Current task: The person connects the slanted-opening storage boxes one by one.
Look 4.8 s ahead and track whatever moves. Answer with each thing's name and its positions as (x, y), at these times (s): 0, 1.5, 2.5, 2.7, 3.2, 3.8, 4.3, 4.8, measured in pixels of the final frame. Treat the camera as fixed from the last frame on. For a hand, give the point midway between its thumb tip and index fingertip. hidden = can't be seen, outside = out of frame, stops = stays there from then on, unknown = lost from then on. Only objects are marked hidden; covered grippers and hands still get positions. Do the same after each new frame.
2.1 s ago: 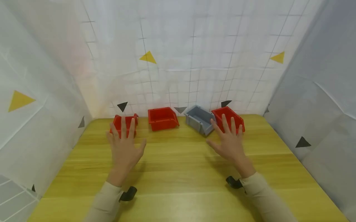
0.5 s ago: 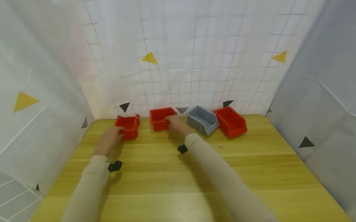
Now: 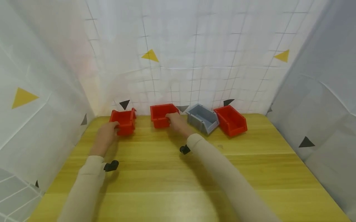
red storage box: (123, 122) (139, 138) (152, 161) (152, 160) (152, 161) (153, 156) stops
red storage box: (164, 116) (181, 139) (191, 162) (190, 162) (192, 163) (191, 162) (194, 162) (201, 156)
left hand: (122, 129) (136, 150) (147, 171) (146, 171) (139, 156) (163, 161) (162, 168) (154, 172)
right hand: (171, 123) (191, 151) (200, 177) (199, 175) (196, 147) (189, 148) (194, 153) (203, 145)

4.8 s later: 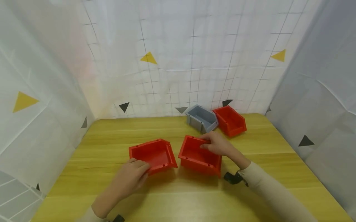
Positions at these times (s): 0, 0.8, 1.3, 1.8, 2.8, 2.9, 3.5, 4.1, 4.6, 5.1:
red storage box: (152, 157) (162, 180) (159, 179) (159, 179) (165, 178) stops
red storage box: (200, 156) (198, 156) (196, 159) (196, 159) (199, 160) (198, 161) (197, 163) stops
left hand: (153, 172) (150, 183) (147, 164) (146, 168) (153, 161) (154, 161) stops

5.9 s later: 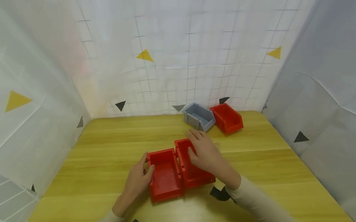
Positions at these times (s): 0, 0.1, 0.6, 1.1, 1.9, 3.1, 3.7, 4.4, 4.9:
right hand: (190, 141) (183, 143) (175, 147) (174, 147) (173, 149) (162, 150) (163, 151) unknown

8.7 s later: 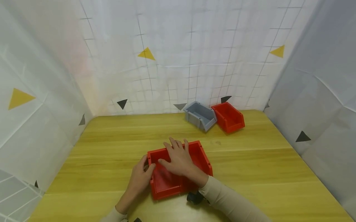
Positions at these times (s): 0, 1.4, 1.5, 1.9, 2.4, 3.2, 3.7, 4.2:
red storage box: (165, 175) (160, 172) (159, 172) (158, 171) (158, 171) (158, 171) (155, 170) (150, 166)
red storage box: (196, 163) (188, 166) (188, 165) (187, 163) (187, 163) (187, 163) (184, 161) (178, 160)
gray storage box: (201, 117) (201, 117) (201, 117) (200, 116) (201, 120) (201, 121) (199, 124) (202, 125)
left hand: (158, 159) (153, 158) (152, 157) (150, 157) (150, 157) (151, 157) (148, 156) (144, 152)
right hand: (165, 152) (180, 133) (185, 128) (201, 122) (199, 129) (199, 126) (209, 118) (214, 118)

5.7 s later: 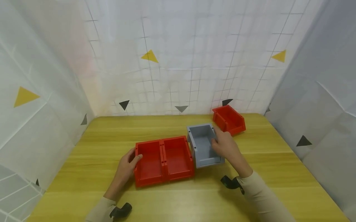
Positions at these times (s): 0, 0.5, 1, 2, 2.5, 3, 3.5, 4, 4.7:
right hand: (216, 136) (216, 137) (216, 138) (181, 129) unknown

